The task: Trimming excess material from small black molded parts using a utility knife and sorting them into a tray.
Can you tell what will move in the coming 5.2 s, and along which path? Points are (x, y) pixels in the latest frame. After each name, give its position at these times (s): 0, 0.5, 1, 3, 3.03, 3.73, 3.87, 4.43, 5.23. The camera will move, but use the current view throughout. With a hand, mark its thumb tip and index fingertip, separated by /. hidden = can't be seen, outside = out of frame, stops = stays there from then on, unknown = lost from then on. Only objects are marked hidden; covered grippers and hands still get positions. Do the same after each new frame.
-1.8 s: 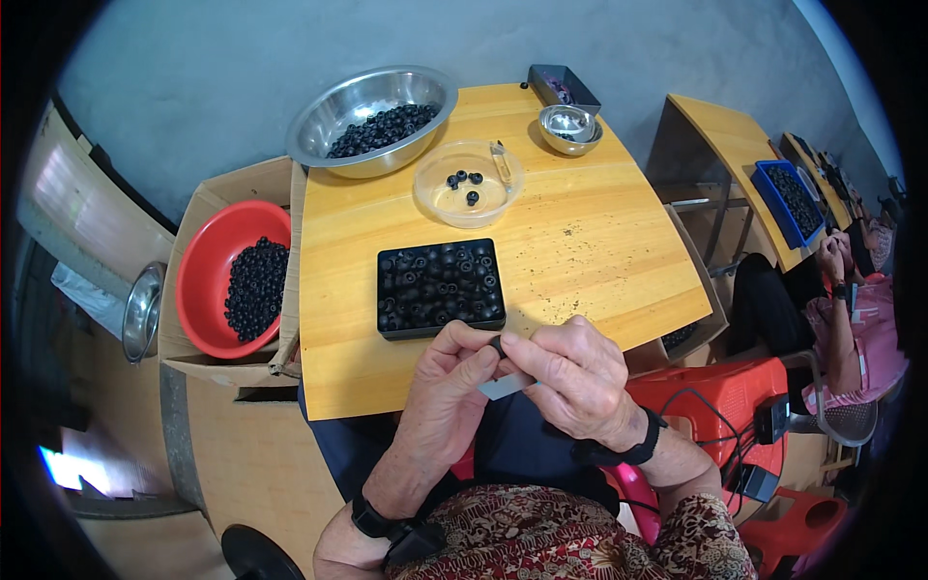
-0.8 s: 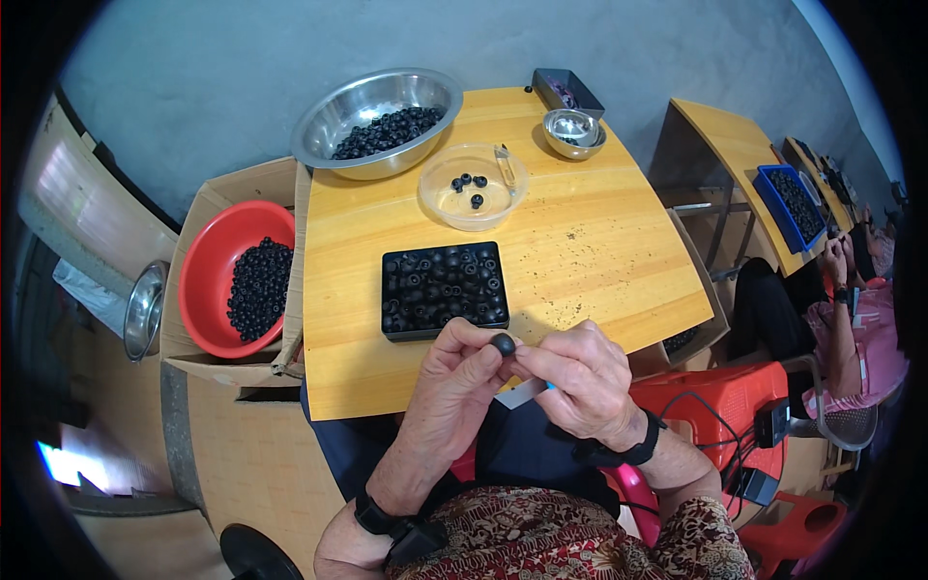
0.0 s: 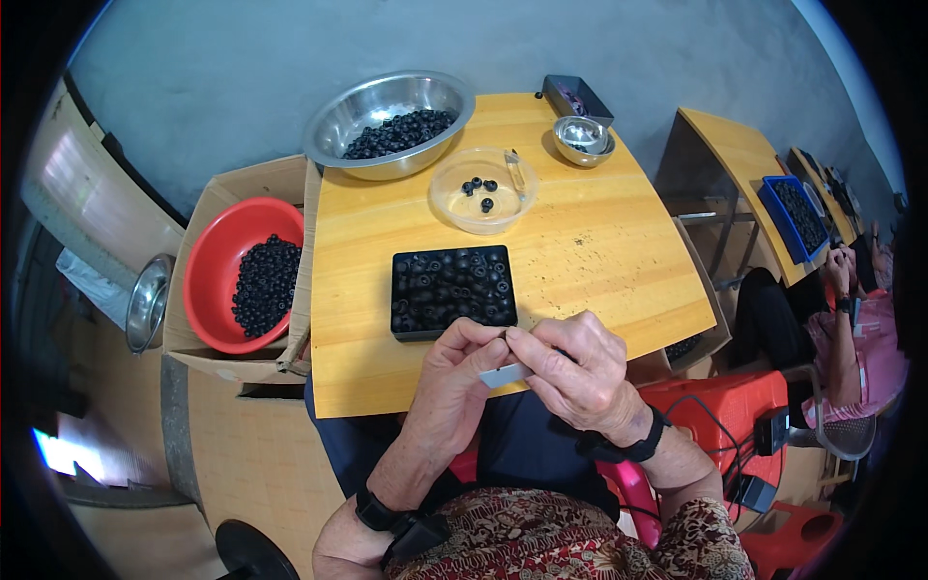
blue-handled utility knife: (522, 371) (522, 227) (527, 221) (526, 359) (527, 359) (521, 360) (517, 360) (515, 357) (514, 368)
small round black molded part: (505, 338) (494, 219) (509, 196) stops
left hand: (494, 341)/(496, 339) (444, 258)/(444, 238) (420, 293)/(427, 275) (496, 352)/(493, 327) (496, 352)/(494, 328) (482, 351)/(489, 334) (482, 353)/(489, 337) stops
right hand: (531, 364)/(517, 334) (500, 233)/(503, 210) (508, 220)/(510, 209) (521, 360)/(507, 333) (521, 360)/(508, 333) (528, 366)/(530, 332) (527, 367)/(526, 332) (534, 360)/(524, 329) (554, 334)/(555, 307)

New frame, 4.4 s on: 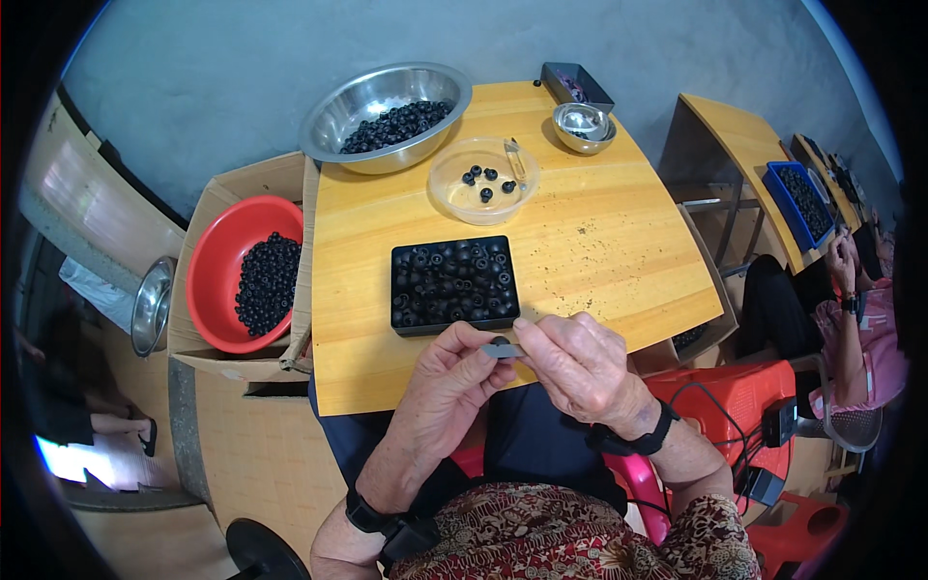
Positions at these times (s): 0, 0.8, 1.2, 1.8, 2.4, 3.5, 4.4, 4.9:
blue-handled utility knife: (518, 351) (516, 363) (515, 369) (544, 352) (521, 348) (550, 332) (513, 372) (510, 366)
small round black molded part: (500, 345) (500, 343) (501, 345) (502, 340) (502, 340) (490, 338) (491, 332) (489, 330)
left hand: (484, 352)/(491, 341) (488, 346)/(488, 337) (485, 352)/(488, 338) (487, 349)/(487, 332) (490, 348)/(489, 333) (477, 343)/(476, 334) stops
right hand: (537, 354)/(526, 322) (557, 327)/(558, 299) (520, 368)/(515, 331) (535, 358)/(545, 334) (540, 352)/(538, 337) (535, 332)/(543, 302) (523, 357)/(506, 330) (509, 357)/(504, 325)

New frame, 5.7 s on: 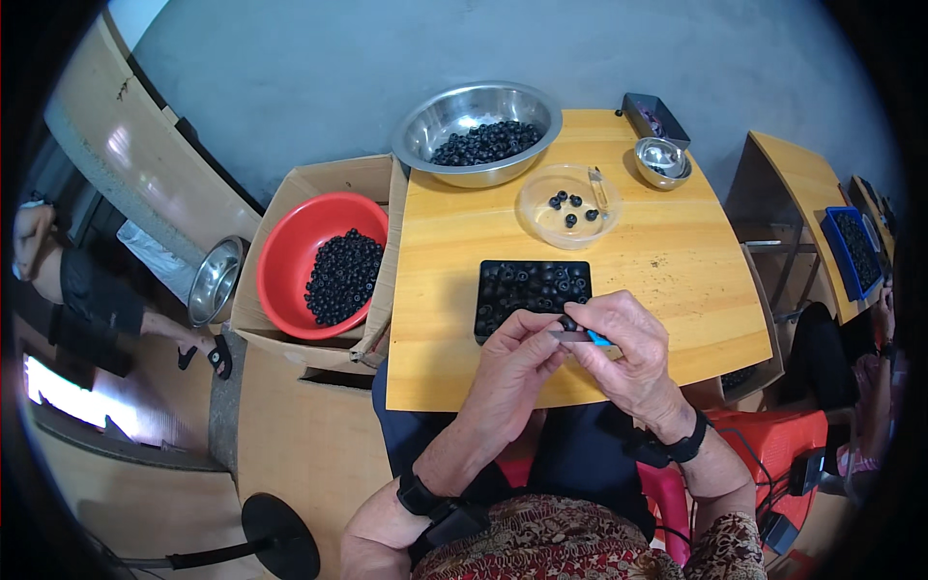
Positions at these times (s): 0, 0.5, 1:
blue-handled utility knife: (589, 336) (572, 319) (593, 206)
small round black molded part: (568, 322) (554, 306) (567, 211)
left hand: (550, 334)/(551, 321) (537, 316)/(537, 302) (497, 301)/(496, 288)
right hand: (578, 343)/(574, 307) (568, 323)/(562, 292) (580, 207)/(585, 188)

